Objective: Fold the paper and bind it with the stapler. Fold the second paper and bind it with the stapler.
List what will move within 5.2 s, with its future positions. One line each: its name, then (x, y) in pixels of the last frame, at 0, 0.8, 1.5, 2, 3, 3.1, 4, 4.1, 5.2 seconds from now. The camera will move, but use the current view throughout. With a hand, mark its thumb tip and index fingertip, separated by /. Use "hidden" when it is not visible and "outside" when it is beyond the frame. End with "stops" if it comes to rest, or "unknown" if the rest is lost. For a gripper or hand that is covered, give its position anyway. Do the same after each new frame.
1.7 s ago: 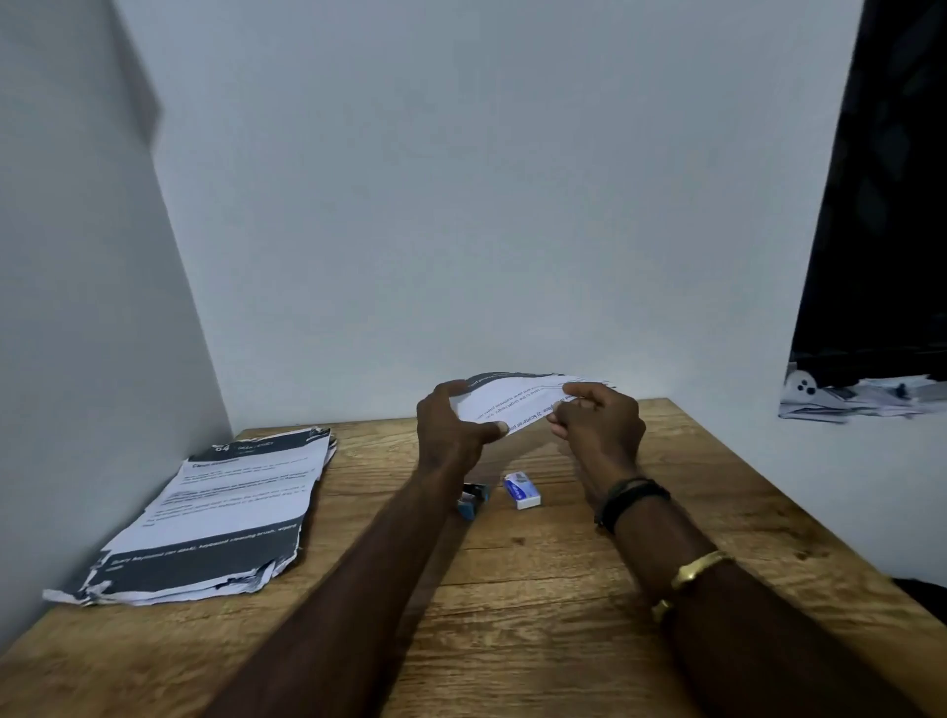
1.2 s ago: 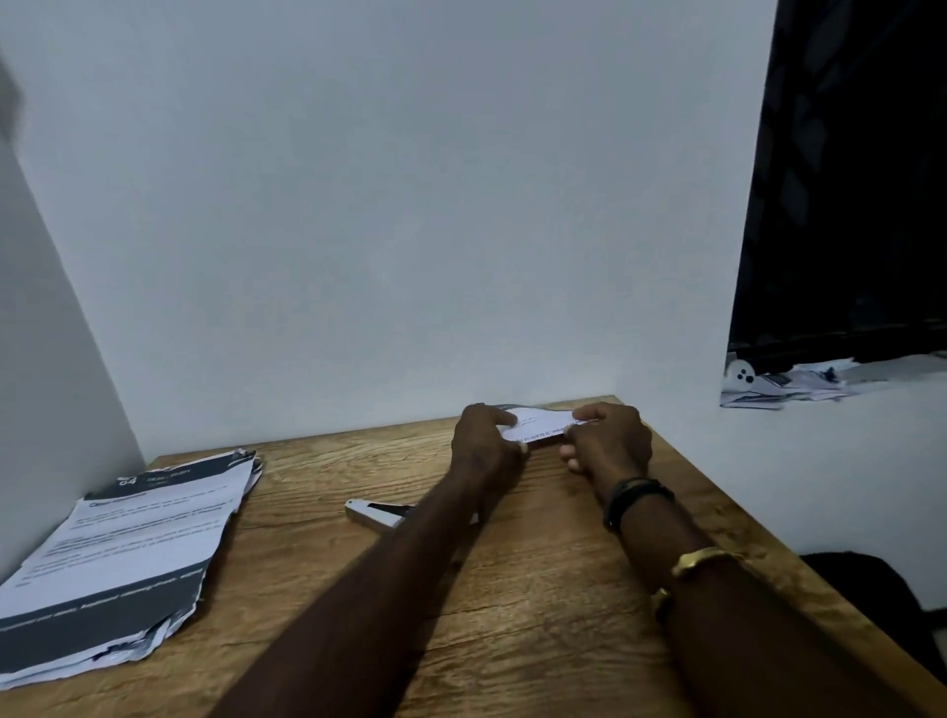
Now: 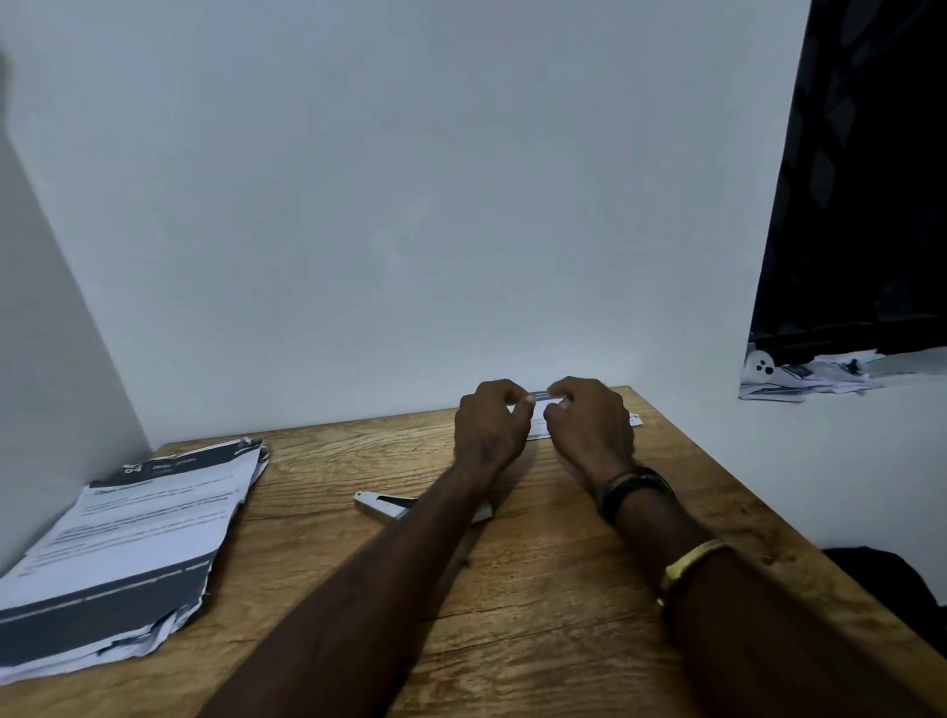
printed sheet numbered 64: (126, 552) (126, 552) (125, 544) (136, 499) (394, 414) (407, 420) (421, 472) (423, 471) (394, 440)
left hand: (528, 394)/(527, 401) (274, 438)/(282, 466) (194, 484)/(198, 465) (181, 446)/(185, 433) (311, 422)/(321, 401) (320, 432)/(334, 409) (339, 469)/(331, 437) (339, 463)/(332, 444) (332, 450)/(333, 424)
right hand: (559, 403)/(551, 388) (285, 451)/(281, 456) (226, 480)/(227, 481) (218, 490)/(210, 487) (450, 427)/(453, 427) (455, 434)/(463, 422) (475, 423)/(471, 404) (475, 432)/(468, 411) (456, 427)/(455, 441)

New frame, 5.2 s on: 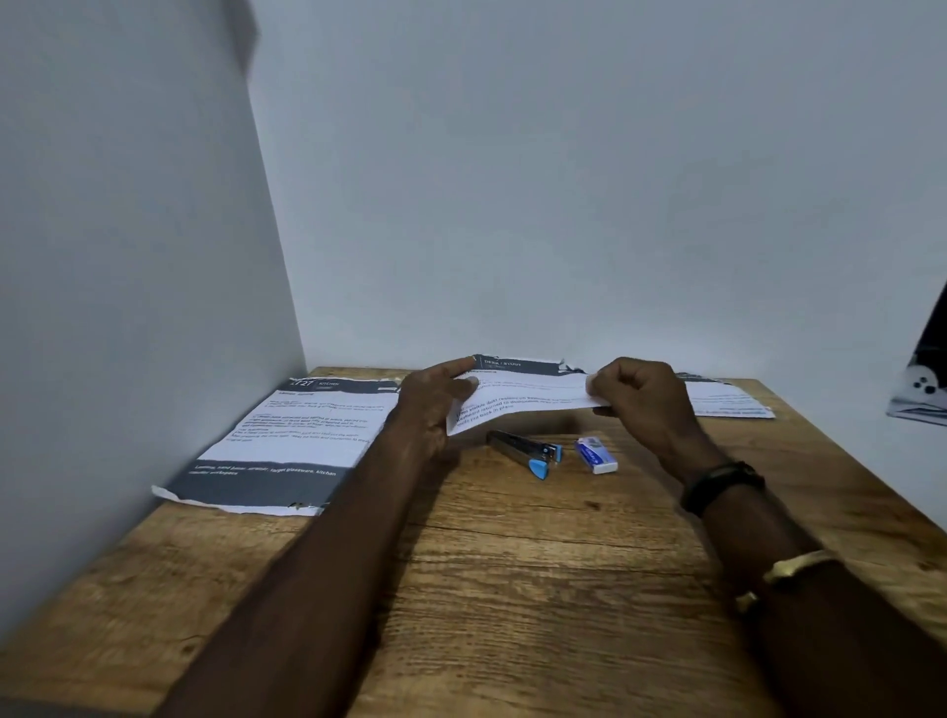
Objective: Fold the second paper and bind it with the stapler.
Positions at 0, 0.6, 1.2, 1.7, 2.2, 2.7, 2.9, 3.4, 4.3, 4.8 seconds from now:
printed sheet numbered 64: (521, 391) (505, 404) (515, 425) (536, 428) (552, 437) (550, 432) (516, 396) (508, 370) (635, 360) (665, 390)
silver and blue stapler: (525, 453) (519, 454) (540, 356) (564, 341) (564, 343) (575, 325) (538, 349) (513, 465) (517, 454) (517, 454)
left hand: (477, 387)/(478, 365) (474, 404)/(476, 373) (488, 412)/(498, 381) (505, 410)/(520, 378) (516, 407)/(528, 383) (511, 406)/(523, 387) (477, 384)/(480, 362) (450, 381)/(449, 361) (608, 400)/(571, 364) (652, 408)/(627, 396)
right hand: (594, 384)/(592, 396) (517, 457)/(526, 431) (541, 356)/(534, 365) (553, 350)/(550, 345) (555, 355)/(552, 355) (560, 331)/(562, 333) (531, 359)/(534, 364) (510, 459)/(534, 444) (663, 382)/(672, 364) (704, 387)/(709, 399)

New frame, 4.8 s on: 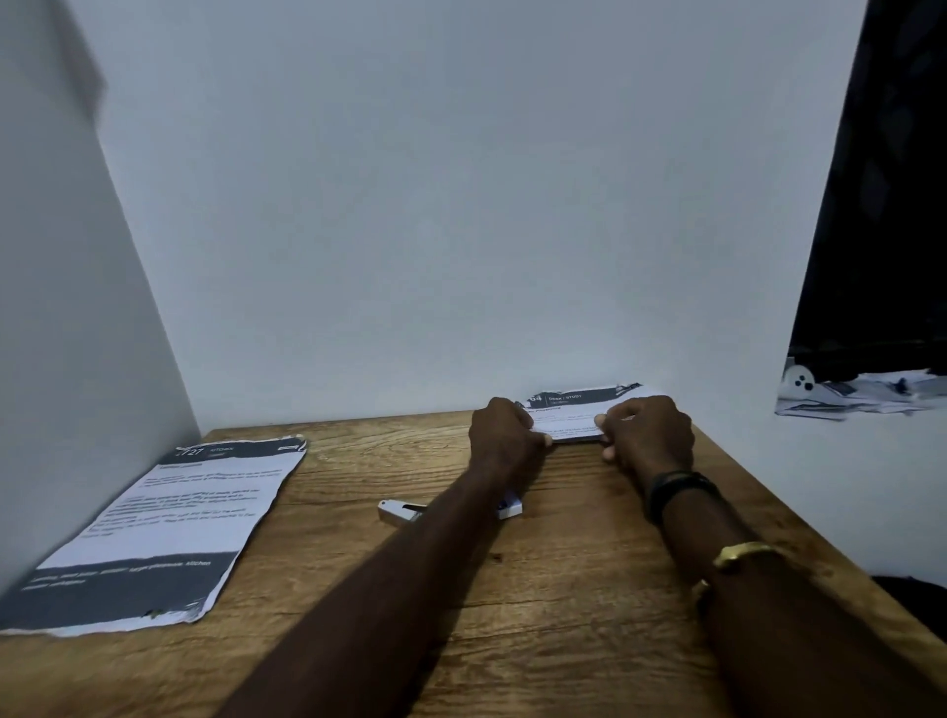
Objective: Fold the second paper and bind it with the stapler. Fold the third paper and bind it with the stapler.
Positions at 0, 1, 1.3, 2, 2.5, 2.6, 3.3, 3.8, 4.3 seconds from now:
printed sheet numbered 64: (580, 413) (612, 419) stops
printed sheet numbered 727: (166, 526) (166, 526) (166, 526) (166, 526) (240, 502) (262, 482) (434, 468) (426, 432) (415, 430)
left hand: (554, 440)/(532, 430) (498, 385)/(500, 395) (387, 398)/(389, 412) (214, 484)/(230, 464) (227, 446)/(236, 432) (240, 434)/(246, 419) (365, 439)/(364, 424) (335, 397)/(343, 404) (369, 462)/(371, 413)
right hand: (602, 413)/(607, 424) (521, 380)/(513, 389) (399, 404)/(394, 418) (251, 485)/(288, 465) (304, 437)/(315, 441) (330, 424)/(334, 430) (485, 420)/(488, 403) (483, 376)/(488, 378) (473, 390)/(491, 425)

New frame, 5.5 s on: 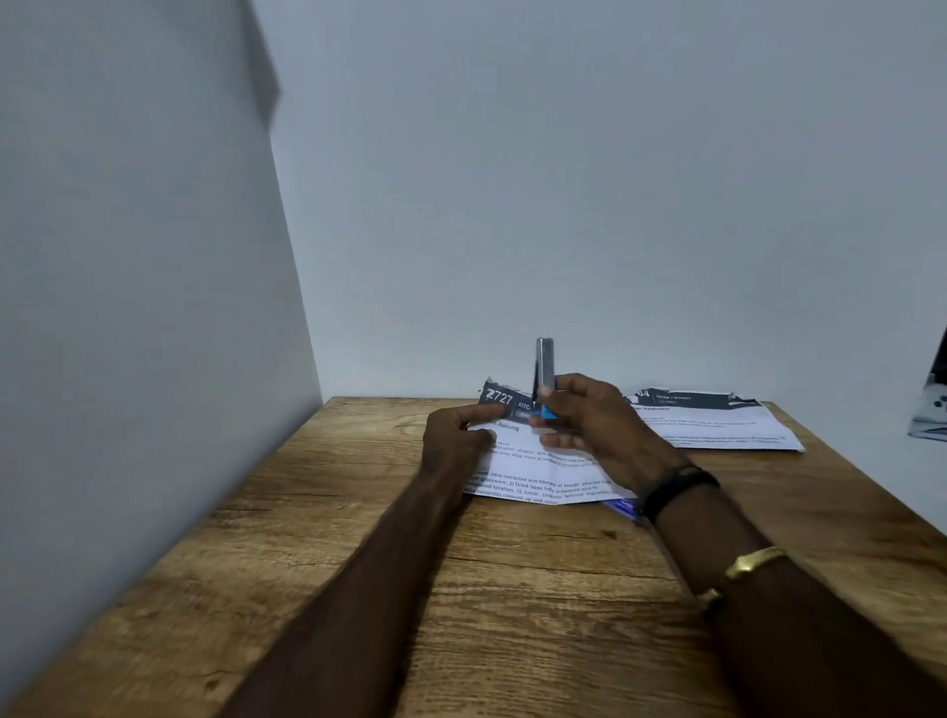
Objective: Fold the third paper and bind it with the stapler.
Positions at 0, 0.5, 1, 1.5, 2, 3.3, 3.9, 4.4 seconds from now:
printed sheet numbered 727: (530, 457) (547, 463) (551, 467) (515, 425) (499, 409) (693, 400) (694, 416) (709, 416)
silver and blue stapler: (545, 378) (546, 373) (555, 373) (534, 377) (513, 492) (502, 488) stops
left hand: (491, 447)/(501, 417) (500, 442)/(518, 415) (507, 440)/(519, 419) (476, 414)/(475, 391) (454, 418)/(445, 397) (662, 430)/(630, 403) (665, 439)/(645, 434) (628, 411)/(627, 416)
right hand: (538, 394)/(534, 394) (536, 388)/(538, 381) (544, 387)/(546, 384) (526, 391)/(534, 390) (517, 498)/(531, 477) (726, 413)/(736, 403) (728, 435)/(740, 432) (651, 432)/(643, 434)

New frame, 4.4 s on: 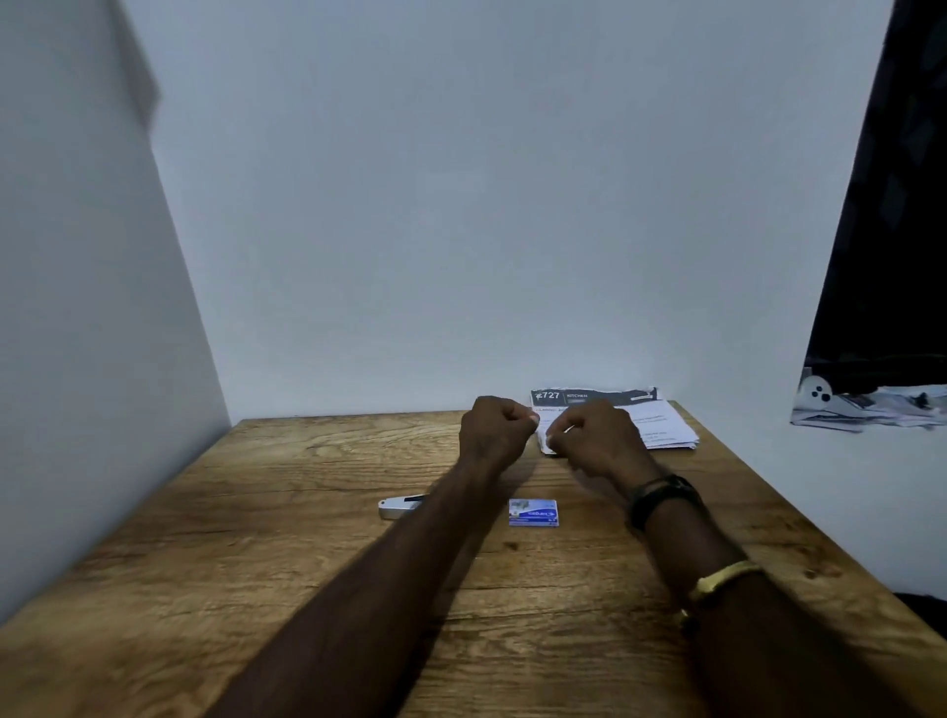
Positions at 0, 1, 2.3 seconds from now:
silver and blue stapler: (402, 506) (429, 506) (446, 495)
small blue and white staple box: (533, 512) (504, 493) (501, 494)
left hand: (533, 419)/(534, 424) (440, 500)/(421, 484) (466, 472)/(422, 470)
right hand: (554, 439)/(547, 442) (491, 489)/(493, 482) (484, 481)/(496, 480)

